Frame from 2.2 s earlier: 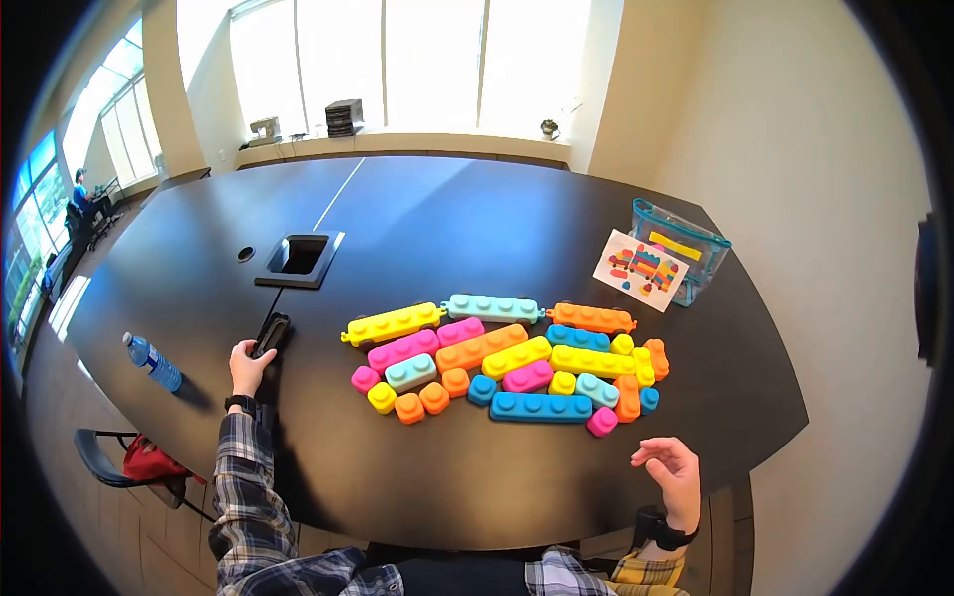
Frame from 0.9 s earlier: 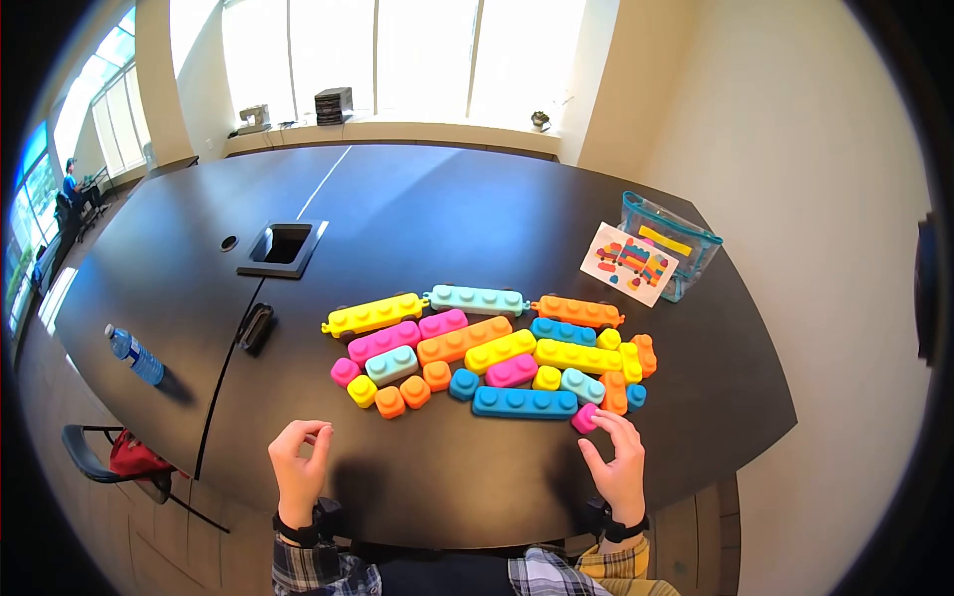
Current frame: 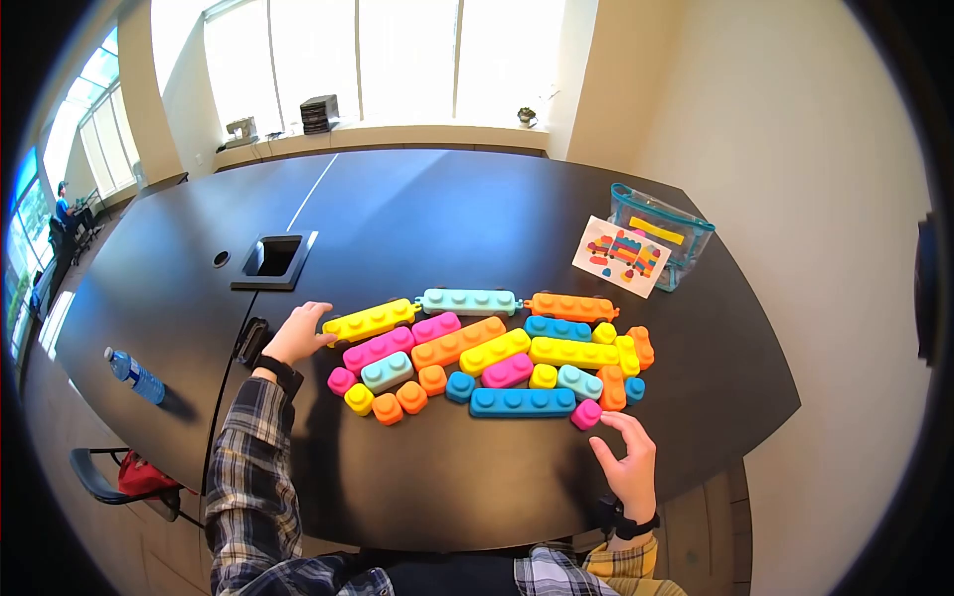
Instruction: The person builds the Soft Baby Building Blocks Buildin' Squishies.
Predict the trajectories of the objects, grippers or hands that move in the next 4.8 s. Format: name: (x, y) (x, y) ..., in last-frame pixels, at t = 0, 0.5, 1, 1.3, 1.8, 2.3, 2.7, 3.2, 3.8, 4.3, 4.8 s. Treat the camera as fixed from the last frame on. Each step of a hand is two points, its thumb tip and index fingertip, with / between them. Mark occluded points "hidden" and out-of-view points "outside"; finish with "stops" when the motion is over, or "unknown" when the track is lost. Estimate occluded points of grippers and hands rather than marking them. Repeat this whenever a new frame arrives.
yellow wheeled base block: (371, 319) (367, 321) (433, 405) (481, 453) stops
pink one-stud block: (341, 381) (341, 381) (341, 381) (341, 381) (341, 381) (341, 381) (341, 381) (338, 386) (425, 449) (431, 452) (434, 451)
left hand: (332, 335)/(329, 304) (348, 341)/(346, 316) (395, 428)/(397, 384) (448, 470)/(452, 437) (447, 475)/(456, 418) (446, 474)/(455, 439) (373, 415)/(379, 392) (336, 396)/(341, 371) (425, 461)/(430, 433) (437, 464)/(440, 434) (439, 464)/(440, 436)
right hand: (593, 436)/(606, 415) (599, 437)/(606, 422) (594, 435)/(602, 418) (526, 464)/(529, 433) (526, 461)/(522, 431) stops

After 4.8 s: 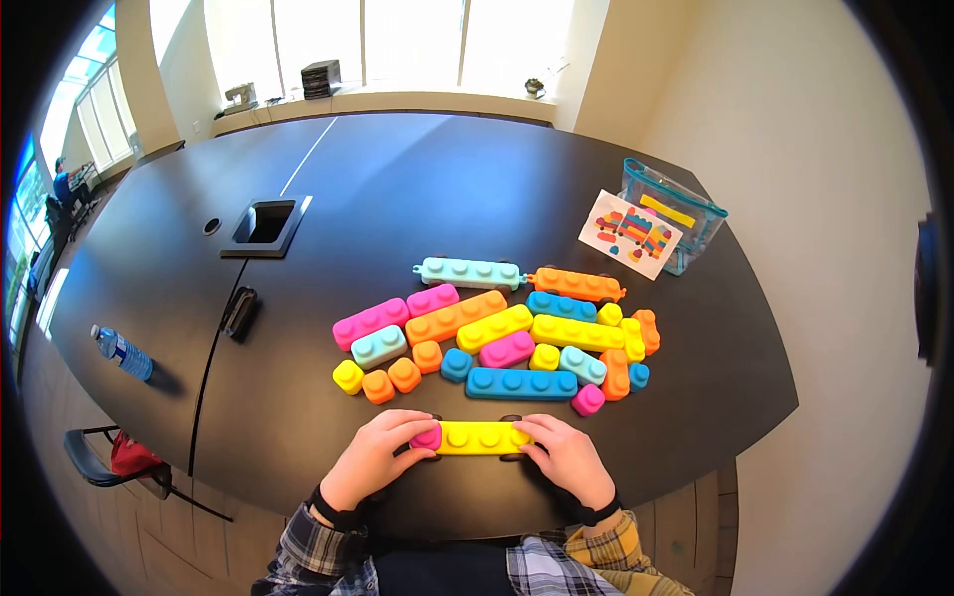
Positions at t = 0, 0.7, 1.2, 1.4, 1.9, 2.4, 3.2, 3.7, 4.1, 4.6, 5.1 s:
yellow wheeled base block: (470, 437) (470, 438) (470, 439) (471, 439) (471, 438) (473, 446) (468, 450) (462, 450) stops
pink three-stud block: (370, 320) (370, 320) (370, 320) (370, 320) (359, 302) (485, 414) (488, 435) (481, 435) stops
left hand: (432, 450)/(433, 420) (432, 448)/(435, 423) (361, 361)/(357, 337) (345, 339)/(340, 315) (342, 331)/(334, 308) (449, 430)/(457, 397) (424, 446)/(428, 420) (419, 444)/(421, 419) (414, 445)/(417, 419) (406, 441)/(409, 413) (350, 388)/(340, 354)
right hand: (525, 445)/(520, 422) (523, 444)/(517, 421) (524, 445)/(517, 420) (525, 444)/(519, 420) (528, 446)/(525, 417) (517, 431)/(508, 394) (511, 450)/(493, 419) (504, 451)/(485, 421) (518, 449)/(518, 416) stops

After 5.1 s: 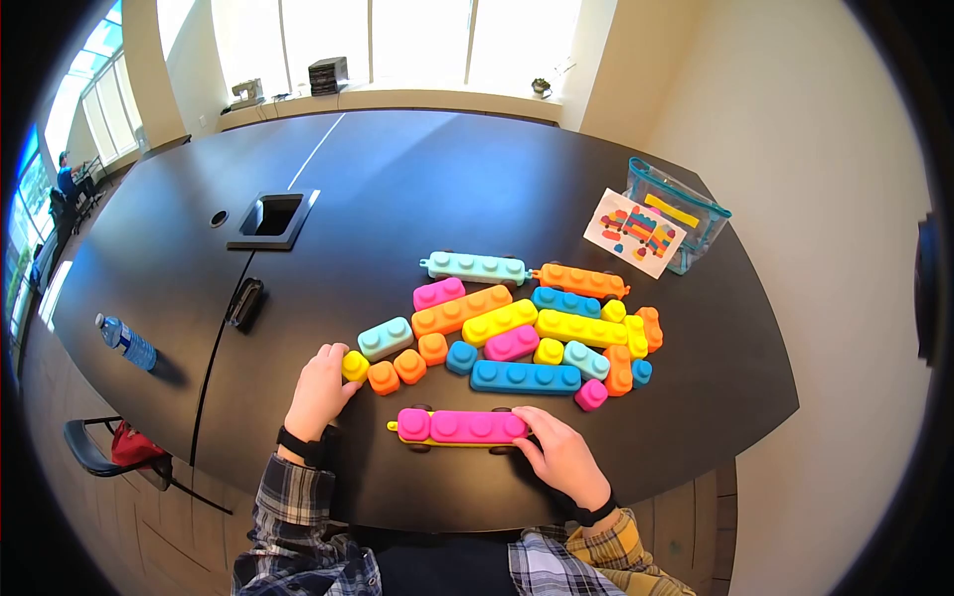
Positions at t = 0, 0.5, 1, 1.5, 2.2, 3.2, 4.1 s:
yellow one-stud block: (355, 365) (401, 394) (441, 423) stops
light blue two-stud block: (385, 337) (385, 337) (385, 337) (385, 337) (385, 337) (442, 372) (496, 418)
left hand: (355, 380)/(346, 345) (394, 412)/(400, 369) (429, 438)/(445, 400) (433, 441)/(450, 401) (412, 402)/(409, 355) (416, 388)/(425, 349) (423, 436)/(425, 402)

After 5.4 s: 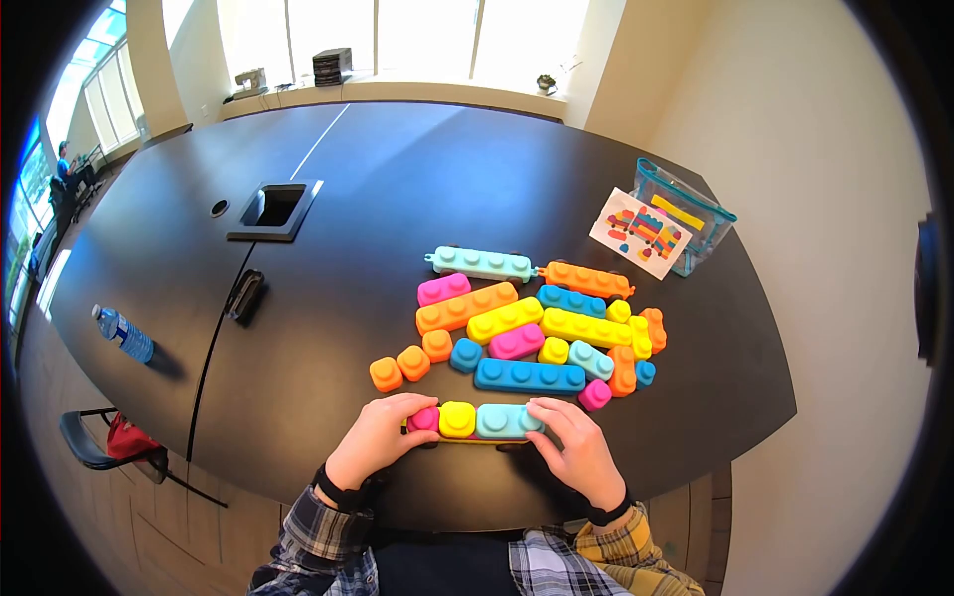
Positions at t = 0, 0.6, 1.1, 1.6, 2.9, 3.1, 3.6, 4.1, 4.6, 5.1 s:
light blue two-stud block: (510, 420) (509, 420) (507, 420) (511, 421) (507, 422) (508, 421) (511, 422) (504, 430) (500, 437) (498, 438)
orange one-stud block: (386, 374) (386, 374) (385, 367) (490, 413) (480, 417) stops
orange one-stud block: (413, 362) (413, 362) (413, 362) (413, 362) (413, 362) (413, 361) (494, 379) (527, 410) (521, 417) (519, 417)
left hand: (437, 433)/(434, 399) (421, 410)/(416, 380) (390, 380)/(382, 349) (485, 432)/(492, 385) (420, 372)/(404, 337) (415, 373)/(405, 346) (477, 398)/(492, 343) (470, 441)/(474, 382) (458, 439)/(461, 397) (433, 442)/(437, 404)
right hand: (528, 432)/(530, 404) (530, 430)/(532, 404) (527, 432)/(529, 405) (520, 439)/(528, 398) (514, 439)/(520, 399) (514, 439)/(520, 399) (518, 424)/(534, 366) (522, 431)/(533, 387) (514, 440)/(518, 402) (507, 440)/(512, 402)

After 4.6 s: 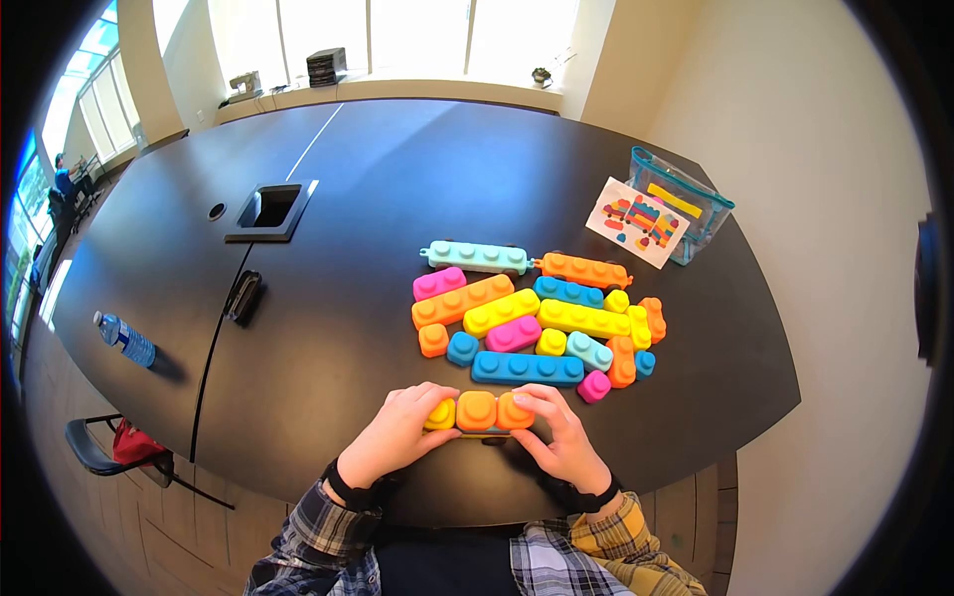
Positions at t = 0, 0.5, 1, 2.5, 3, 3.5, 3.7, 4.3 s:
yellow wheeled base block: (471, 437) (464, 436) (392, 351) (368, 306) stops
pink three-stud block: hidden hidden (401, 342) (377, 292) stops
yellow one-stud block: (440, 413) (436, 413) (345, 335) (344, 283) stops
light blue two-stud block: (496, 431) (495, 431) (403, 331) (385, 274) stops
orange one-stud block: (475, 410) (475, 410) (370, 312) (366, 257) stops
orange one-stud block: (516, 410) (516, 410) (408, 296) (392, 243) stops
light blue wheeled base block: (477, 256) (477, 256) (477, 256) (471, 258) (475, 252) (475, 417) stops
left hand: (455, 433)/(457, 391) (431, 437)/(434, 398) (365, 358)/(351, 331) (396, 403)/(390, 389) (401, 403)/(392, 380) (438, 433)/(432, 391) (442, 440)/(443, 395) (442, 438)/(443, 398)
right hand: (510, 433)/(513, 394) (505, 433)/(509, 395) (504, 415)/(511, 373) (495, 263)/(488, 245) (508, 275)/(506, 238) (509, 432)/(499, 395) (507, 434)/(497, 401) (528, 429)/(526, 404)

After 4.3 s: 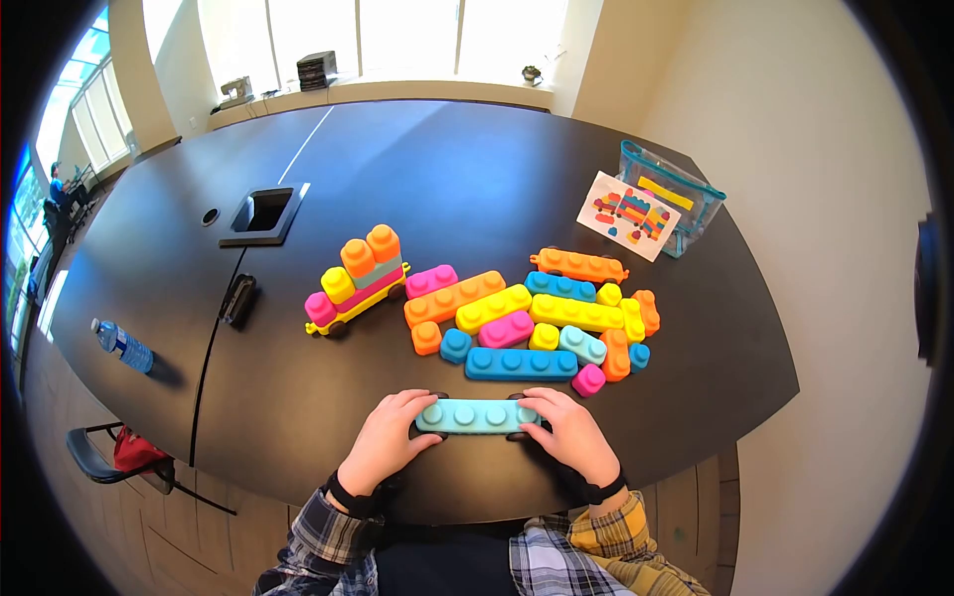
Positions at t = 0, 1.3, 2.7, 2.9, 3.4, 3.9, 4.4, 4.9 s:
orange four-stud block: (455, 297) (453, 297) (473, 408) stops
left hand: (437, 435)/(437, 395) (433, 437)/(433, 396) (427, 415)/(423, 389) (427, 417)/(427, 390) (426, 418)/(425, 390) (431, 418)/(427, 389) (433, 389)/(433, 368) (454, 350)/(466, 331)
right hand: (523, 424)/(520, 399) (499, 279)/(493, 267) (528, 415)/(531, 389) stops

